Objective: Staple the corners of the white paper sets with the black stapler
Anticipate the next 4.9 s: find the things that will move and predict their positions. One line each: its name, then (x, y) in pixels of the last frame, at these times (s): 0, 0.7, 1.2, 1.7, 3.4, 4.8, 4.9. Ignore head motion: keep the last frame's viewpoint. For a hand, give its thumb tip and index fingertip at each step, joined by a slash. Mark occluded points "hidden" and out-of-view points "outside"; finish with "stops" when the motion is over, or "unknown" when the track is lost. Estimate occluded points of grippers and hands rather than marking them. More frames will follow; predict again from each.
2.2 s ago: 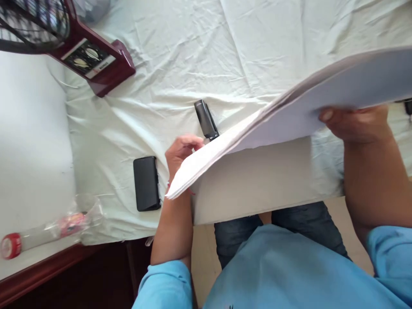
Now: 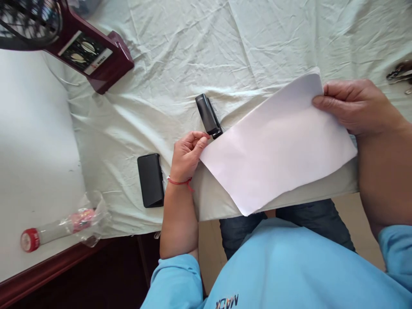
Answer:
stack of white paper sheets: (278, 146) (289, 143) (289, 132) (282, 135) (285, 136) (280, 125) (282, 140)
left hand: (211, 138)/(208, 141) (211, 138)/(203, 134) (211, 135)/(209, 139) (214, 139)/(207, 143) (216, 138)/(209, 132) unknown
right hand: (313, 102)/(312, 108) (317, 100)/(313, 103) (324, 93)/(318, 94) (317, 94)/(310, 97) (320, 83)/(317, 94) (320, 109)/(316, 105) (316, 119)/(314, 123)

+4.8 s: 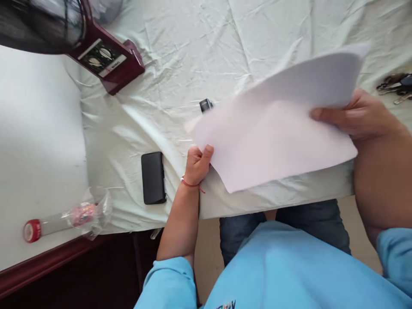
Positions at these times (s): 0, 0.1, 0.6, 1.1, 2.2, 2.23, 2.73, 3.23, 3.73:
stack of white paper sheets: (278, 129) (280, 142) (279, 150) (282, 149) (287, 141) (288, 141) (287, 148) (268, 130) (265, 119)
black stapler: (206, 106) (206, 106) (206, 106) (206, 106) (210, 115) stops
right hand: (314, 114)/(312, 111) (311, 124)/(310, 127) (306, 111)/(299, 111) (308, 102)/(302, 104) (316, 98)/(313, 96) (317, 98)/(313, 96) (312, 104)/(306, 102) (323, 88)/(313, 84) (323, 89)/(309, 82)

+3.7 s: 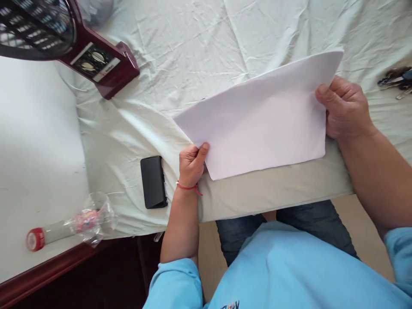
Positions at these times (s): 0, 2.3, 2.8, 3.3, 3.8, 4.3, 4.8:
stack of white paper sheets: (264, 120) hidden (270, 104) (269, 100) (275, 137) (276, 151) (284, 144)

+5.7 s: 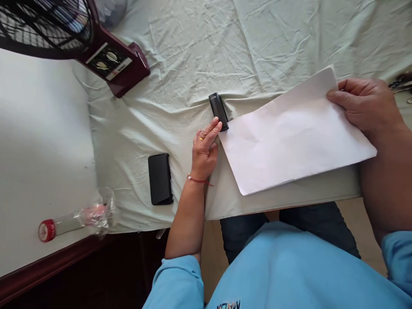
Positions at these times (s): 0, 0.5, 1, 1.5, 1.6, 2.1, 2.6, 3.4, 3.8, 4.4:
stack of white paper sheets: (295, 136) (280, 142) (270, 121) (269, 120) (268, 120) (265, 105) (267, 104) (268, 101) (267, 100) (268, 107)
left hand: (216, 141)/(220, 124) (187, 137)/(208, 142) (213, 138)/(207, 148) (203, 135)/(201, 147) (206, 136)/(203, 144) (209, 137)/(201, 150) (214, 142)/(209, 147) (206, 135)/(202, 153) (205, 133)/(203, 146) (200, 132)/(201, 146)
right hand: (327, 91)/(323, 94) (319, 95)/(313, 92) (324, 90)/(318, 92) (314, 103)/(306, 95) (314, 102)/(307, 94) (314, 105)/(307, 91) (309, 105)/(305, 102) (311, 102)/(307, 96) (317, 95)/(311, 82) (317, 102)/(308, 93)

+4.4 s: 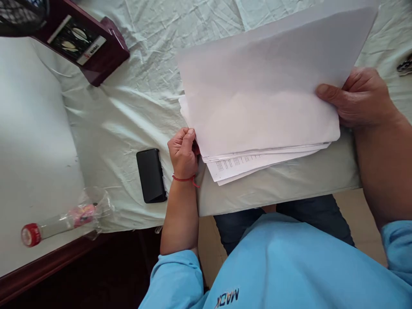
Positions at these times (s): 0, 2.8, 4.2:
stack of white paper sheets: (267, 96) (269, 102) (261, 133)
right hand: (321, 89)/(311, 80) (325, 99)/(315, 89) (315, 89)/(303, 96)

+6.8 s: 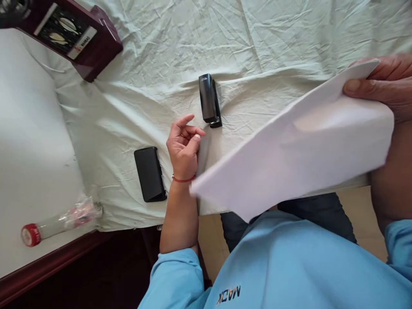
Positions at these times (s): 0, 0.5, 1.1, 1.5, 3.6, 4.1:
stack of white paper sheets: (299, 146) (272, 113) (260, 104) (260, 101) (276, 85) (275, 113)
left hand: (203, 130)/(192, 116) (185, 135)/(205, 129) (193, 127)/(189, 149) (193, 126)/(191, 147) (183, 140)/(185, 133) unknown
right hand: (346, 85)/(336, 82) (335, 71)/(328, 63) (324, 85)/(315, 69) (323, 81)/(315, 67) (327, 104)/(325, 91) (322, 112)/(325, 99)

